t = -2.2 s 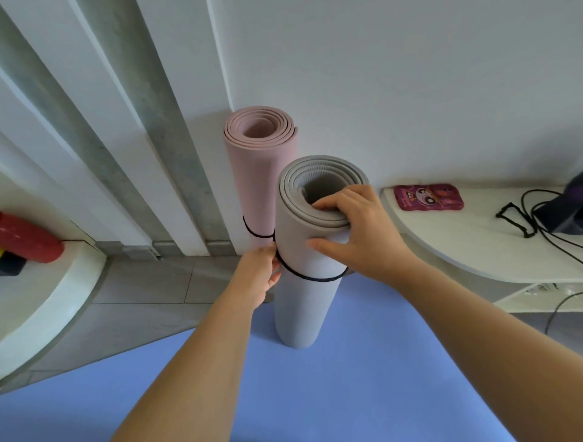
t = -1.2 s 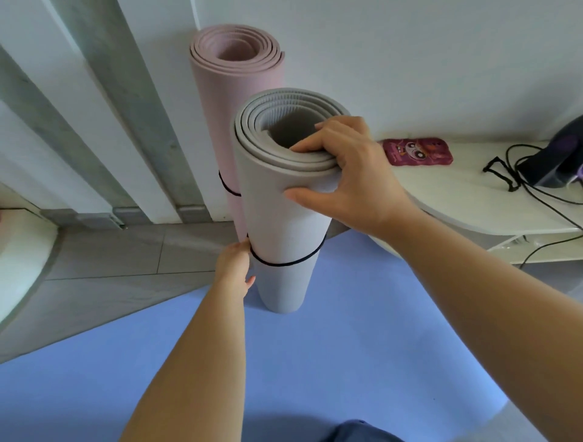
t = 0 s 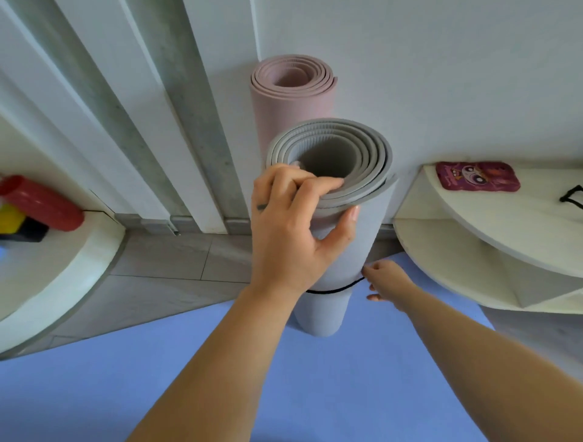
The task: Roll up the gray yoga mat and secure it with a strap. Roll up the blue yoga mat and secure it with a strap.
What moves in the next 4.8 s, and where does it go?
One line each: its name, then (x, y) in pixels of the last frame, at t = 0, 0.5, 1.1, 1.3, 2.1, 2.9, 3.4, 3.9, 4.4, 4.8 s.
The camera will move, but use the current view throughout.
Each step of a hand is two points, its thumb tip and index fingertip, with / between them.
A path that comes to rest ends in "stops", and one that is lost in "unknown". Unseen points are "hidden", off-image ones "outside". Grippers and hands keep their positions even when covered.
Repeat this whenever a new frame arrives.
gray yoga mat: (335, 246) (327, 242) (195, 185) (209, 185) (224, 160) stops
black elastic strap: (330, 292) (233, 204) stops
blue yoga mat: (314, 383) (314, 383) (314, 383) (314, 383) (314, 383) (314, 383) (314, 383) (314, 383) (412, 392) (364, 405)
left hand: (347, 195)/(332, 181) (299, 167)/(285, 162) (119, 108)/(117, 119) (151, 125)/(141, 130) (175, 119)/(158, 119) (430, 366)/(435, 367) (460, 421)/(444, 388) (487, 413)/(450, 375) (507, 411)/(463, 386) (527, 426)/(457, 377)
right hand: (362, 270)/(366, 281) (393, 205)/(374, 211) (206, 81)/(202, 115) (170, 100)/(208, 108) (201, 126)/(204, 106) (488, 407)/(486, 400) outside/(552, 431) (518, 434)/(543, 423) (498, 434)/(485, 421) (488, 432)/outside

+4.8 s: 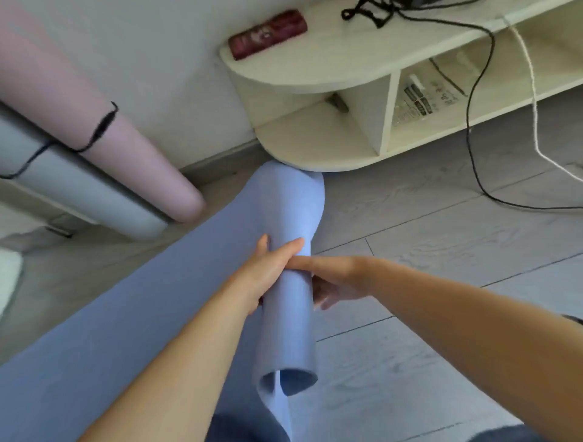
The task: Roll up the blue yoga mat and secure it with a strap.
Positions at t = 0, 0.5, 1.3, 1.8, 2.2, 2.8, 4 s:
blue yoga mat: (210, 301) (115, 402) outside outside outside hidden hidden
left hand: (308, 238)/(277, 233) (162, 343)/(168, 261) outside unknown
right hand: (274, 261)/(275, 293) (239, 283)/(227, 248) outside outside outside unknown

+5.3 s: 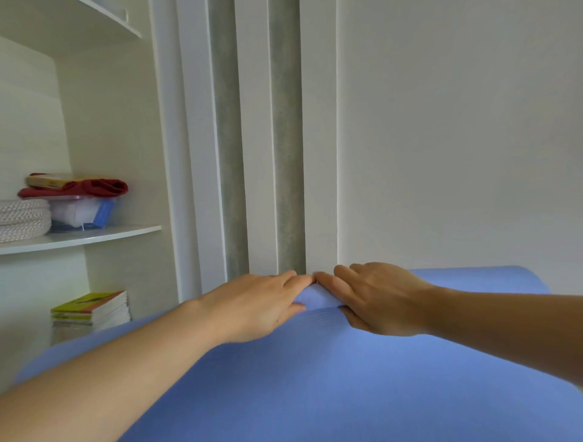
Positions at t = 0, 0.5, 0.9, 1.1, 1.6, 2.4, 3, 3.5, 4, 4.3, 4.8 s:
blue yoga mat: (319, 365) (279, 350) (269, 399) (266, 408) (201, 390) (172, 375) (196, 401) (244, 424) (231, 429) (206, 424) (208, 434)
left hand: (309, 298)/(322, 277) (257, 279)/(272, 266) (260, 325)/(267, 332) (239, 324)/(257, 324) (247, 333)/(265, 313) (224, 312)/(238, 298) (236, 347)/(254, 330) (255, 361)/(267, 383) (249, 365)/(266, 357) (237, 359)/(252, 350) (268, 372)/(282, 365)
right hand: (341, 303)/(323, 274) (313, 289)/(307, 277) (288, 306)/(286, 292) (278, 327)/(270, 310) (269, 327)/(247, 328) (239, 330)/(227, 299) (266, 390)/(248, 368) (287, 376)/(272, 352) (295, 419)/(278, 356) (318, 399)/(300, 355) (289, 422)/(285, 368)

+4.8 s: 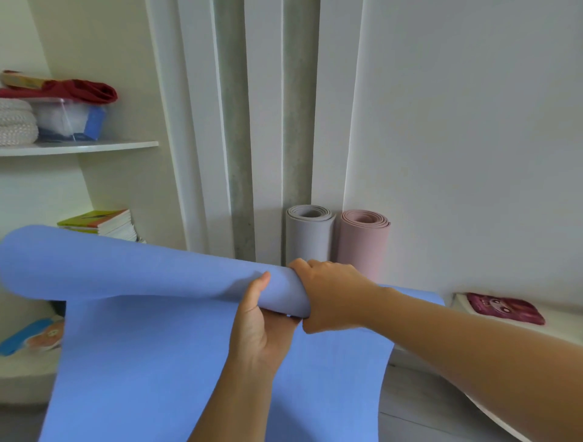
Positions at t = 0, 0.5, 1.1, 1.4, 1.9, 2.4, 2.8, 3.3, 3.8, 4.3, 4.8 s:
blue yoga mat: (219, 319) (222, 327) (211, 332) (211, 339) (218, 353) (211, 361) (224, 351) (206, 363) (229, 354) (233, 345) (219, 345)
left hand: (275, 271)/(289, 267) (268, 271)/(282, 269) (240, 267)/(247, 267) (226, 283)/(249, 282) (230, 292)/(269, 278) (258, 301)/(269, 295) (259, 297)/(270, 281) (262, 297)/(282, 296) (262, 289)/(290, 289) (259, 287)/(285, 298) (239, 301)/(266, 293)
right hand: (294, 315)/(291, 271) (301, 333)/(293, 296) (290, 299)/(288, 276) (281, 344)/(258, 291) (254, 321)/(245, 295) (269, 340)/(250, 281) (277, 331)/(270, 292) (274, 340)/(254, 283) (261, 331)/(258, 311) (274, 338)/(267, 302) (269, 334)/(257, 310)

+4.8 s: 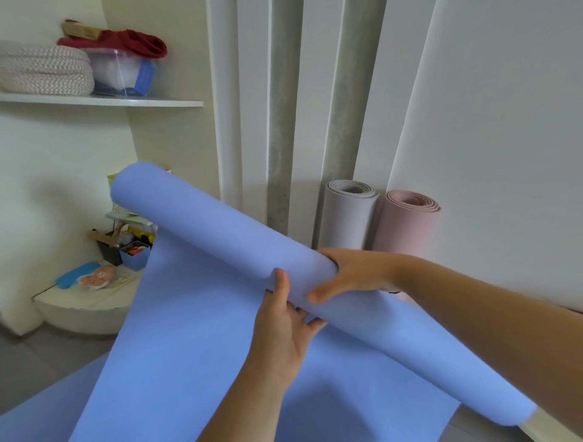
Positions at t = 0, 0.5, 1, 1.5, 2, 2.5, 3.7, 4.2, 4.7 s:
blue yoga mat: (255, 305) (251, 306) (246, 309) (256, 295) (249, 300) (259, 278) (329, 328) (340, 324) (361, 323)
left hand: (279, 266)/(306, 261) (283, 277)/(291, 269) (273, 272)/(299, 263) (276, 260)/(301, 251) (302, 253)/(297, 263) (320, 276)/(319, 259) (402, 352)/(393, 329) (369, 220)/(380, 231) (381, 241)/(394, 246)
right hand: (307, 302)/(295, 277) (302, 305)/(306, 272) (307, 296)/(299, 257) (314, 326)/(315, 272) (305, 313)/(309, 264) (318, 298)/(296, 271) (374, 375)/(382, 344) (361, 365)/(373, 337) (372, 319)/(391, 263)

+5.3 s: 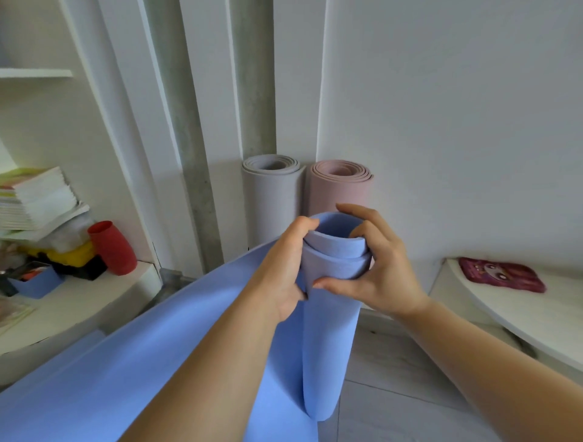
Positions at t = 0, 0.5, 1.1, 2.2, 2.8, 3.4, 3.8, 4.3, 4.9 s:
blue yoga mat: (291, 342) (297, 332) (281, 297) (338, 320) (319, 319) (340, 322) (340, 320) (342, 321) (355, 322)
left hand: (321, 227)/(336, 234) (322, 227)/(336, 234) (337, 190)/(332, 224) (344, 225)/(336, 240) (333, 226)/(321, 246) (395, 239)/(362, 233) (369, 259)/(376, 239) (375, 258)/(384, 232) (390, 258)/(413, 260)
right hand: (316, 280)/(347, 244) (319, 261)/(322, 230) (348, 247)/(374, 247) (361, 257)/(385, 255) (354, 217)/(347, 196) (396, 241)/(410, 248) (383, 234)/(377, 243) (408, 229)/(411, 246) (457, 229)/(451, 250)

